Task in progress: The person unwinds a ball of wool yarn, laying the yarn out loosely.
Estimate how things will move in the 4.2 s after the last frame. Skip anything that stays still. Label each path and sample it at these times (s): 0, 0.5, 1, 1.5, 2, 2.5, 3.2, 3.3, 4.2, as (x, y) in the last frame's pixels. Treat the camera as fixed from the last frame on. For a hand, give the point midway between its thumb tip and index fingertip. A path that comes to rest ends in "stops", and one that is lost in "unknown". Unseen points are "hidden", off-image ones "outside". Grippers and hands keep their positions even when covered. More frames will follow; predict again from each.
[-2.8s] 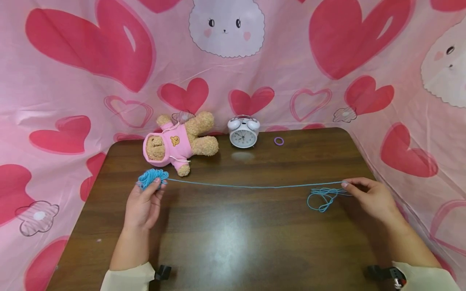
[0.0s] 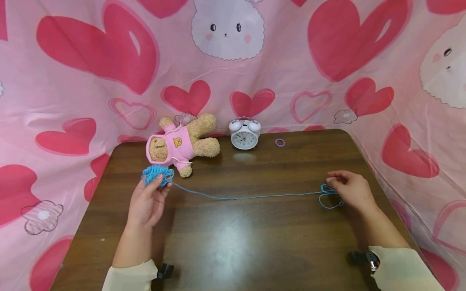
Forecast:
ball of blue yarn: (158, 175) (163, 173) (172, 174) (179, 174) (185, 170) (185, 167) (180, 173) (179, 174) (178, 183)
left hand: (159, 172) (164, 171) (167, 166) (177, 169) (184, 164) (184, 160) (179, 166) (179, 168) (178, 178)
right hand: (331, 178) (294, 180) (268, 186) (242, 192) (222, 197) (215, 199) (237, 194) (240, 193) (267, 190)

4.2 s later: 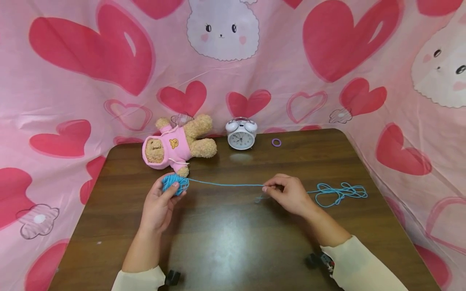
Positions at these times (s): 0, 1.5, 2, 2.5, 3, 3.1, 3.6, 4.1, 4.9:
ball of blue yarn: (175, 184) (165, 187) (159, 187) (151, 187) (142, 187) (142, 187) (143, 187) (143, 189) (153, 187)
left hand: (174, 179) (164, 180) (158, 180) (151, 181) (144, 181) (142, 181) (141, 181) (140, 183) (152, 181)
right hand: (264, 189) (317, 185) (334, 183) (350, 183) (365, 183) (367, 183) (375, 182) (373, 189) (377, 189)

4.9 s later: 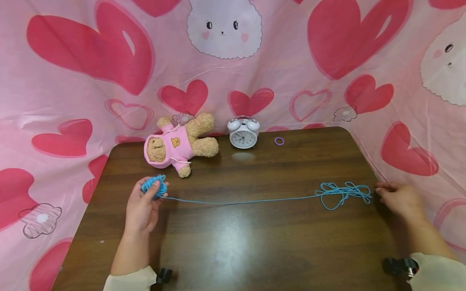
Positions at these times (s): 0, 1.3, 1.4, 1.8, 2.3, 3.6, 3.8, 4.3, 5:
ball of blue yarn: (154, 187) (167, 179) (167, 178) (173, 176) (179, 168) (187, 163) (186, 164) (184, 171) (182, 178)
left hand: (153, 181) (164, 173) (165, 171) (172, 169) (180, 163) (190, 159) (188, 160) (182, 162) (179, 170)
right hand: (383, 190) (317, 177) (311, 178) (287, 182) (259, 187) (214, 199) (217, 198) (231, 197) (249, 195)

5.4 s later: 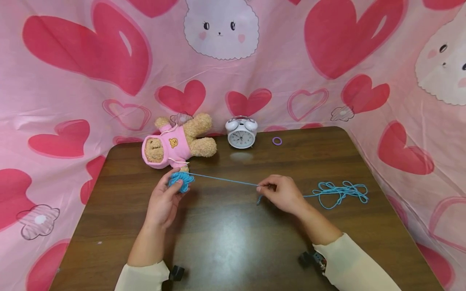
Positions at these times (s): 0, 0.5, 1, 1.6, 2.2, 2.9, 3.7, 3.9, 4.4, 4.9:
ball of blue yarn: (181, 181) (180, 184) (180, 186) (174, 180) (167, 184) (159, 186) (152, 187) (150, 187) stops
left hand: (178, 174) (177, 178) (176, 179) (170, 177) (163, 179) (155, 181) (147, 181) (146, 182) stops
right hand: (258, 190) (272, 187) (281, 189) (292, 192) (312, 187) (346, 182) (373, 184) (375, 186) (379, 191) (381, 191)

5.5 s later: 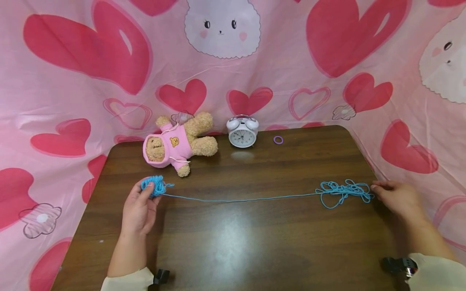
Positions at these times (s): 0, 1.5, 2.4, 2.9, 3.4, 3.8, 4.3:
ball of blue yarn: (153, 186) (167, 179) (172, 177) stops
left hand: (149, 180) (163, 174) (168, 172) stops
right hand: (378, 186) (290, 180) (244, 191) (217, 197) (203, 201) (201, 201) (213, 197)

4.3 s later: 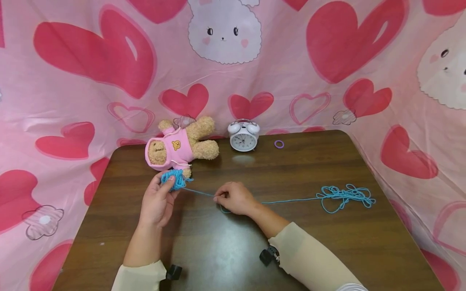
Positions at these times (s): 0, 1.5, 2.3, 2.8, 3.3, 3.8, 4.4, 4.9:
ball of blue yarn: (173, 179) (171, 183) (166, 183) (163, 183) (160, 183) (158, 183) (155, 187) (151, 189)
left hand: (169, 174) (166, 177) (162, 179) (159, 179) (155, 178) (154, 179) (151, 178) (145, 179)
right hand: (214, 200) (253, 193) (279, 193) (300, 189) (330, 185) (361, 185) (383, 182) (386, 185)

